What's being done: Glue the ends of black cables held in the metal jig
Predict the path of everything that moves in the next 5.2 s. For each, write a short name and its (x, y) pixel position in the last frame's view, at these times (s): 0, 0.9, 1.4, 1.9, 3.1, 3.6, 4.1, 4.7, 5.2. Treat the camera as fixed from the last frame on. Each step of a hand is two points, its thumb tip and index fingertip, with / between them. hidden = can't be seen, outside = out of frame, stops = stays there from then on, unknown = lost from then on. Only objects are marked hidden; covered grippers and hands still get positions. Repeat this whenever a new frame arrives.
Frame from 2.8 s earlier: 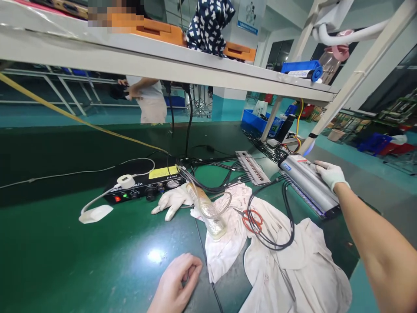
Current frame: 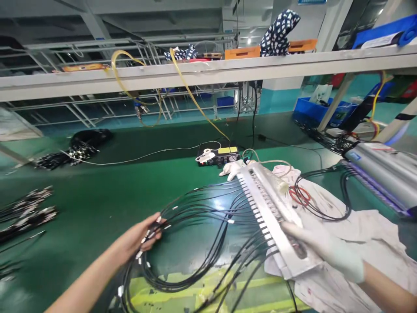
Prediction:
slotted metal jig with hinged lid: hidden (242, 230) (241, 209) (238, 204) (239, 211) stops
bunch of black cables with white labels: (160, 224) (161, 211) (161, 211) (161, 211) (162, 211) (165, 214) (169, 210) (158, 222) (159, 223)
left hand: (166, 215)/(169, 226) (226, 195)/(224, 190) (230, 190)/(228, 186) (226, 192)/(228, 188) (221, 207)/(217, 190) (212, 208)/(201, 207) (211, 189)/(203, 200) (201, 226)/(196, 218) (204, 215)/(191, 225)

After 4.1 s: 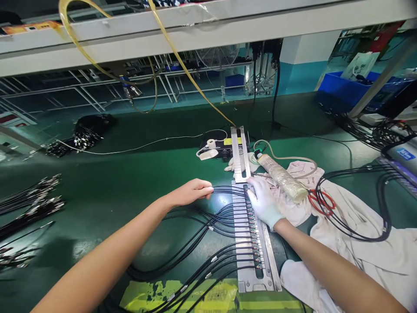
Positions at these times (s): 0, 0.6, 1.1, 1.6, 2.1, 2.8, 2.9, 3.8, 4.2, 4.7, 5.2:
bunch of black cables with white labels: (169, 209) (159, 219) (159, 222) (157, 219) (159, 212) (156, 215) (157, 210) (160, 209) (158, 210) (166, 219) (171, 219)
left hand: (214, 192)/(205, 203) (202, 232)/(197, 222) (204, 224)/(191, 233) (196, 213)/(186, 222) (204, 250)/(199, 245) (200, 218)/(193, 229) (198, 216)/(191, 228) (192, 207)/(182, 218) (209, 212)/(204, 193) (226, 222)/(220, 224) (235, 225)/(233, 223)
right hand: (250, 191)/(247, 182) (251, 191)/(247, 181) (250, 191)/(246, 181) (250, 191)/(247, 182) (250, 191)/(247, 181) (250, 191)/(247, 182) (250, 191)/(247, 182) (250, 191)/(246, 182) (250, 191)/(246, 181) (250, 191)/(246, 182) (252, 205)/(246, 207)

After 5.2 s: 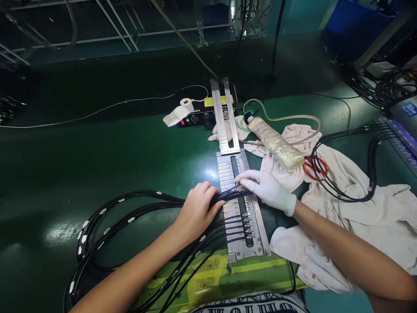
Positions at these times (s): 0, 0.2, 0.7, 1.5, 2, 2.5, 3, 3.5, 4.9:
bunch of black cables with white labels: (149, 201) (153, 198) (162, 189) (170, 185) (172, 184) (173, 183) (173, 183) (174, 183) (168, 183)
left hand: (225, 201)/(222, 198) (231, 193)/(233, 190) (231, 186)/(230, 190) (231, 201)/(245, 185) (231, 202)/(245, 187) (233, 202)/(243, 186) (231, 202)/(245, 187) (234, 204)/(243, 187) (241, 194)/(238, 198)
right hand: (243, 179)/(236, 180) (244, 179)/(236, 178) (243, 176)/(241, 180) (243, 179)/(240, 186) (242, 179)/(240, 187) (243, 179)/(240, 187) (243, 179)/(239, 186) (243, 179)/(239, 186) (240, 186)/(239, 192)

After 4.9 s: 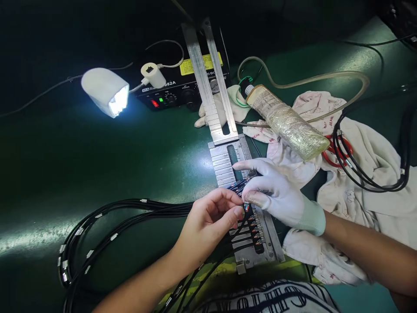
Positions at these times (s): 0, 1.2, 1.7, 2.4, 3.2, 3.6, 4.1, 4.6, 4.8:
left hand: (248, 208)/(243, 208) (247, 212)/(247, 219) (249, 210)/(247, 219) (249, 210)/(245, 216) (248, 212)/(245, 217) (248, 216)/(248, 225) (248, 214)/(248, 221) (245, 213)/(248, 223) (243, 212)/(248, 223)
right hand: (245, 194)/(244, 200) (243, 201)/(244, 203) (244, 200)/(246, 203) (244, 199)/(245, 202) (248, 200)/(251, 207) (247, 205)/(250, 211) (249, 202)/(252, 210) stops

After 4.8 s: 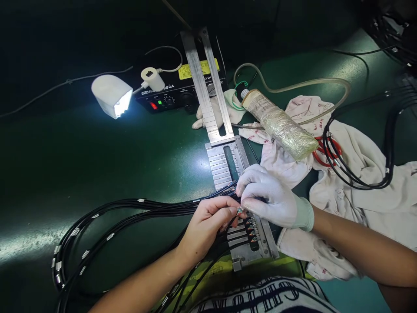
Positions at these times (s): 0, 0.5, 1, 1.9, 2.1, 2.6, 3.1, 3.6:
bunch of black cables with white labels: (136, 209) (135, 207) (130, 209) (130, 210) (130, 209) (132, 209) (132, 209) (129, 226)
left hand: (238, 209)/(243, 219) (242, 213)/(242, 205) (236, 209)/(240, 202) (239, 204)/(241, 197) (240, 205)/(240, 193) (243, 207)/(238, 201) (244, 211)/(236, 202) (216, 207)/(215, 207)
right hand: (241, 200)/(248, 208) (247, 197)/(248, 203) (246, 193)/(247, 199) (245, 192)/(245, 196) (245, 192)/(245, 196) (244, 191)/(245, 198) (247, 189)/(248, 194) (260, 165)/(254, 173)

